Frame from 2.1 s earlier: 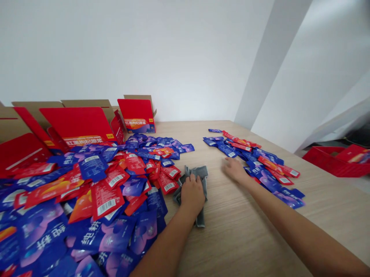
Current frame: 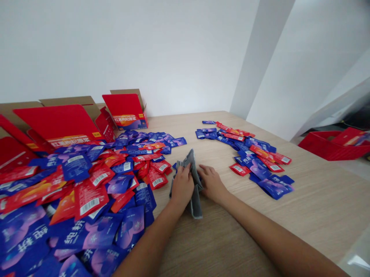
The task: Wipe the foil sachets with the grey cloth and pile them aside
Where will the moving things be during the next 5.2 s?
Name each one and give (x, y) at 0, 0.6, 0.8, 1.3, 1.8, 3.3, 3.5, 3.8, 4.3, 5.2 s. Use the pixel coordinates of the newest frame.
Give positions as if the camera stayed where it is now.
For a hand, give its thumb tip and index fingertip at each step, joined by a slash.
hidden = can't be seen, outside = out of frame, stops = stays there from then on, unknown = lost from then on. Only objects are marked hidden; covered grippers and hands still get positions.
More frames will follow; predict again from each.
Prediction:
grey cloth: (191, 181) (180, 177) (190, 182) (179, 176) (186, 180) (188, 183) (182, 179) stops
blue foil sachet: (202, 175) (198, 175) (207, 177) (197, 174) hidden (209, 181) (212, 166) (163, 151) hidden hidden
left hand: (187, 173)/(191, 164) (187, 180)/(189, 171) (190, 182)/(194, 172) (185, 180)/(187, 171) (190, 182)/(191, 171) (189, 184)/(192, 173) (188, 183)/(189, 173) (189, 183)/(188, 172) (190, 182)/(189, 173) (188, 181)/(186, 168)

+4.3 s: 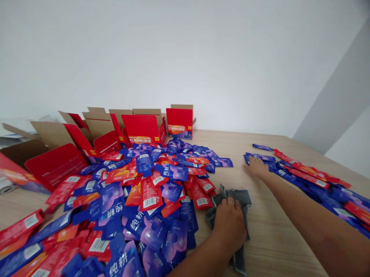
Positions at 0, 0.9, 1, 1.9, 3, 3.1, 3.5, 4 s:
grey cloth: (231, 212) (232, 209) (232, 209) (242, 215) (228, 200) (229, 199) (229, 206) (233, 206)
blue foil sachet: (249, 158) (244, 161) (245, 160) hidden (251, 197) (250, 196) (249, 201) (250, 205)
left hand: (239, 217)/(237, 203) (236, 214)/(235, 196) (237, 214)/(235, 196) (247, 220)/(249, 201) (226, 201)/(229, 186) (227, 200)/(229, 185) (235, 209)/(234, 197) (238, 210)/(238, 198)

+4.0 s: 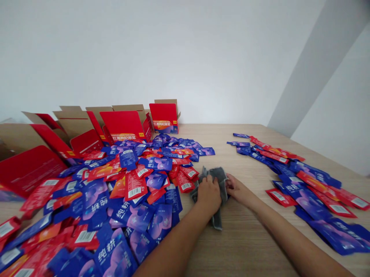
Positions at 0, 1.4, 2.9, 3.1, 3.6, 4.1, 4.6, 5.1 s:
grey cloth: (213, 187) (212, 192) (213, 187) (212, 188) (212, 188) (224, 199) (218, 197) (221, 199)
blue foil sachet: (227, 185) (228, 185) (213, 162) stops
blue foil sachet: (238, 144) (238, 144) (232, 146) (231, 151) (232, 154) (213, 180) (242, 203) (240, 196)
left hand: (216, 189)/(216, 180) (217, 196)/(216, 185) (218, 196)/(216, 183) (217, 195)/(216, 183) (213, 189)/(215, 177) (228, 204)/(230, 189) (224, 200)/(223, 188) (228, 202)/(228, 189)
right hand: (225, 192)/(217, 176) (233, 181)/(231, 175) (234, 147)/(235, 144) (235, 152)/(233, 149) (238, 158)/(236, 159) (237, 187)/(235, 193) (237, 191)/(234, 189) (238, 193)/(234, 185)

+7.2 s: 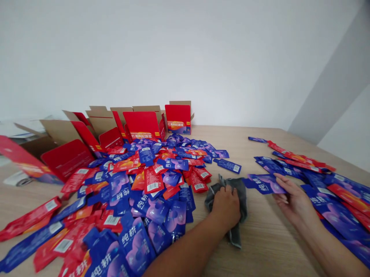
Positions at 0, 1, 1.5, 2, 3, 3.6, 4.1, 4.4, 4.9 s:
grey cloth: (229, 199) (230, 199) (230, 197) (227, 195) (228, 195) (221, 191) (225, 191) (238, 204) (230, 199)
blue foil sachet: (268, 165) (268, 166) (251, 167) (259, 186) (248, 198) (244, 197) (248, 197) (257, 196) (249, 197)
blue foil sachet: hidden hidden (245, 165) (255, 174) (257, 179) stops
left hand: (238, 204)/(235, 191) (238, 204)/(236, 191) (237, 202)/(234, 188) (231, 199)/(231, 185) (235, 200)/(235, 186) (226, 195)/(225, 184) (222, 186)/(225, 177) (245, 209)/(246, 194) (237, 202)/(238, 189)

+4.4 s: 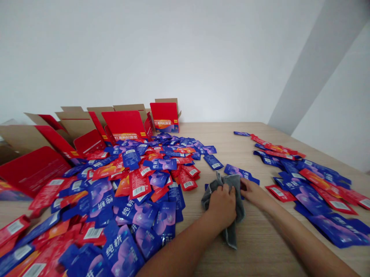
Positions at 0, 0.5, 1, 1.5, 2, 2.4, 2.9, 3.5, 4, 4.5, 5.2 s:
grey cloth: (225, 197) (218, 193) (209, 186) (210, 186) (209, 185) (225, 194) (223, 196) (210, 185) (224, 196) (222, 197) (210, 187)
blue foil sachet: (242, 187) (235, 189) (236, 181) (171, 140) hidden hidden hidden hidden hidden hidden hidden
blue foil sachet: (240, 174) (240, 174) (240, 174) (240, 174) (239, 177) (246, 195) (242, 190) (236, 185) (241, 190) (241, 190) (189, 138)
left hand: (231, 201)/(232, 186) (224, 195)/(225, 183) (212, 187)/(210, 178) (214, 189)/(212, 179) (211, 188)/(211, 175) (228, 200)/(233, 185) (227, 200)/(231, 186) (205, 179)/(208, 169) (228, 199)/(231, 185) (226, 200)/(228, 187) (214, 190)/(213, 180)
right hand: (237, 190)/(230, 183) (237, 190)/(231, 185) (247, 181)/(240, 176) (203, 140)/(202, 133) (240, 181)/(239, 176) (236, 195)/(225, 185) (236, 194)/(224, 185) (249, 184)/(239, 184) (235, 193)/(228, 187) (233, 192)/(226, 186) (210, 137)/(207, 136)

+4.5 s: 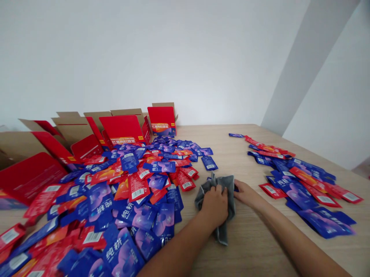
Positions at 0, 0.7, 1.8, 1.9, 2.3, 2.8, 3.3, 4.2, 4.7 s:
grey cloth: (219, 197) (207, 188) (221, 194) (218, 191) (221, 196) (208, 186) (224, 197) (207, 188) (208, 189)
blue foil sachet: (209, 163) (209, 163) (238, 188) (235, 187) (206, 183) (229, 185) (208, 184) (230, 173) hidden
blue foil sachet: (235, 189) (185, 141) hidden hidden hidden hidden hidden hidden hidden
left hand: (222, 199)/(224, 187) (211, 190)/(209, 181) (227, 199)/(228, 184) (223, 194)/(224, 181) (222, 199)/(227, 184) (204, 181)/(204, 170) (227, 199)/(229, 185) (210, 190)/(211, 181) (211, 191)/(211, 180)
right hand: (228, 191)/(222, 186) (205, 140)/(202, 139) (234, 195)/(225, 189) (233, 194)/(224, 187) (231, 193)/(226, 187) (241, 185)/(236, 186) (235, 188)/(230, 175) (238, 169)/(233, 165) (233, 160)/(232, 153)

